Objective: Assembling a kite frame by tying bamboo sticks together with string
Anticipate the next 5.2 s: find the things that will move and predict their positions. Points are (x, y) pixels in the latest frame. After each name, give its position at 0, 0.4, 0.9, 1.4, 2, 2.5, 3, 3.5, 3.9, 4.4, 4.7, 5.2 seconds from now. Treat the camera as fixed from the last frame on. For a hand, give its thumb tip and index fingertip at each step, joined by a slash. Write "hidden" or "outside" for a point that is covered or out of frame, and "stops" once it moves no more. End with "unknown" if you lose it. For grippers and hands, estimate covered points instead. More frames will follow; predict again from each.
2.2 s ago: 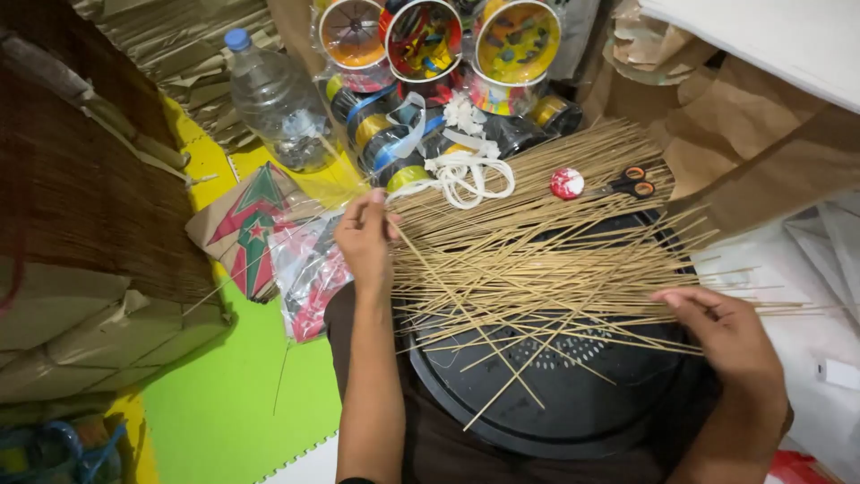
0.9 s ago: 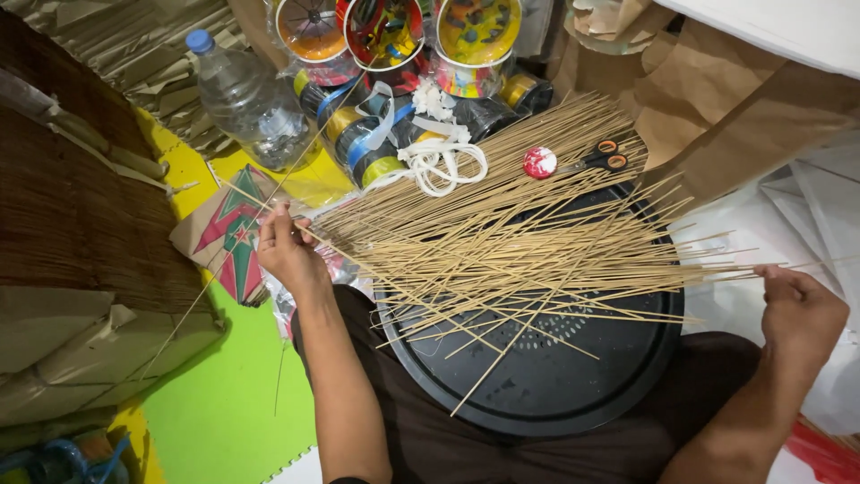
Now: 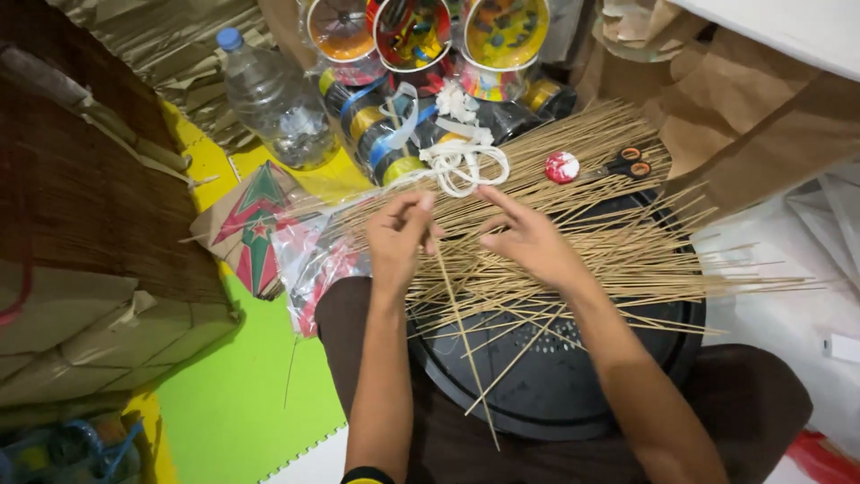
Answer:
crossed bamboo stick kite frame: (427, 222) (427, 217) (443, 211) (441, 207) (385, 198) (361, 197) (339, 201) (369, 199) (353, 246) (353, 266) (343, 266) (319, 274)
left hand: (429, 203)/(433, 196) (432, 206)/(436, 201) (450, 207)/(454, 201) (450, 207)/(454, 200) (381, 186)/(384, 180) (357, 188)/(359, 185) (339, 192)/(342, 193) (360, 209)/(363, 191) (532, 294)/(536, 263) (535, 295)/(539, 300) (514, 283)/(517, 286) (465, 258)/(467, 262)
right hand: (485, 245)/(484, 186) (459, 228)/(448, 231) (475, 214)/(463, 211) (487, 203)/(480, 197) (512, 268)/(495, 275) (536, 303)/(530, 284) (558, 319)/(548, 310) (592, 297)/(579, 294) (567, 309)/(555, 307) (587, 308)/(574, 306) (639, 298)/(623, 293) (711, 303)/(700, 297)

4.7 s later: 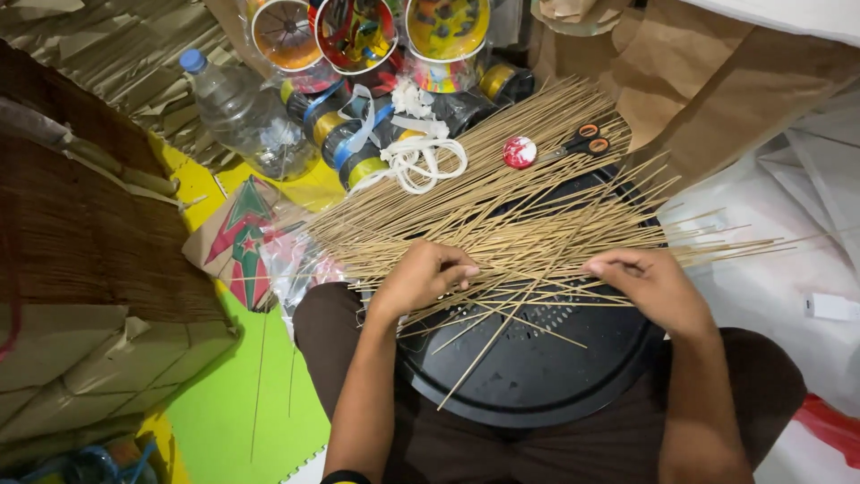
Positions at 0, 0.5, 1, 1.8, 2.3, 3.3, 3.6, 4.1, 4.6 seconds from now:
crossed bamboo stick kite frame: (302, 273) (281, 283) (288, 277) (297, 280) (296, 279) (317, 282) stops
left hand: (472, 271)/(477, 274) (425, 251)/(427, 255) (456, 269)/(460, 276) (471, 281)/(479, 286) (468, 280)/(476, 283) (469, 276)/(475, 275) (474, 295)/(481, 251) (506, 292)/(512, 290) (504, 291)/(509, 290)
right hand: (600, 271)/(585, 268) (672, 269)/(663, 264) (620, 260)/(620, 232) (511, 302)/(507, 265) (513, 288)/(509, 276) (521, 290)/(515, 286) stops

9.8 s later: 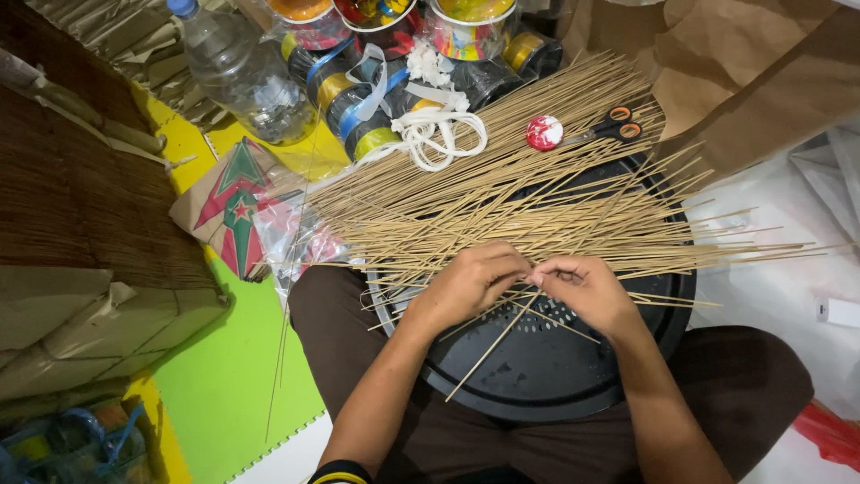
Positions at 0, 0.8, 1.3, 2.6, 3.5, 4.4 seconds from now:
right hand: (536, 281)/(525, 276) (534, 278)/(526, 276) (543, 268)/(537, 266) (540, 277)/(531, 274) (541, 269)/(534, 266) (547, 268)/(544, 258)

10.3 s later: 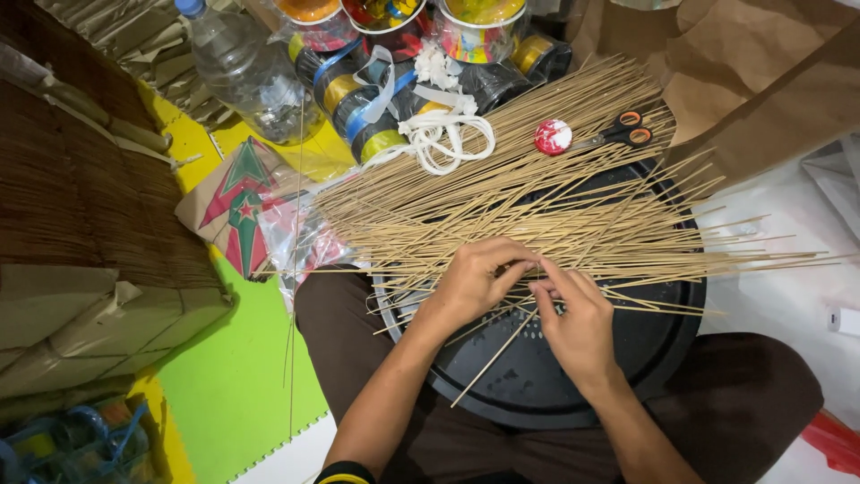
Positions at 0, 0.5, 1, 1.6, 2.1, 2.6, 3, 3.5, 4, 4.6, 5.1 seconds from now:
crossed bamboo stick kite frame: (317, 272) (315, 270) (310, 271) (311, 269) (316, 261) (317, 263) (316, 264) (296, 244) (203, 219) (292, 111) (337, 87)
left hand: (526, 264)/(538, 261) (522, 260)/(534, 257) (516, 252)/(527, 249) (515, 251)/(526, 249) (527, 269)/(533, 264) (523, 277)/(535, 240) (514, 292)/(497, 293) (413, 251)/(443, 251) (356, 251)/(385, 262) (360, 159)/(388, 188) (390, 133)/(410, 162)
right hand: (534, 285)/(540, 257) (533, 290)/(532, 287) (531, 308)/(524, 315) (538, 323)/(547, 337) (560, 286)/(555, 247) (550, 272)/(548, 265) (559, 265)/(557, 260) (538, 280)/(536, 275) (476, 295)/(471, 288) (562, 278)/(553, 282) (618, 255)/(619, 266)

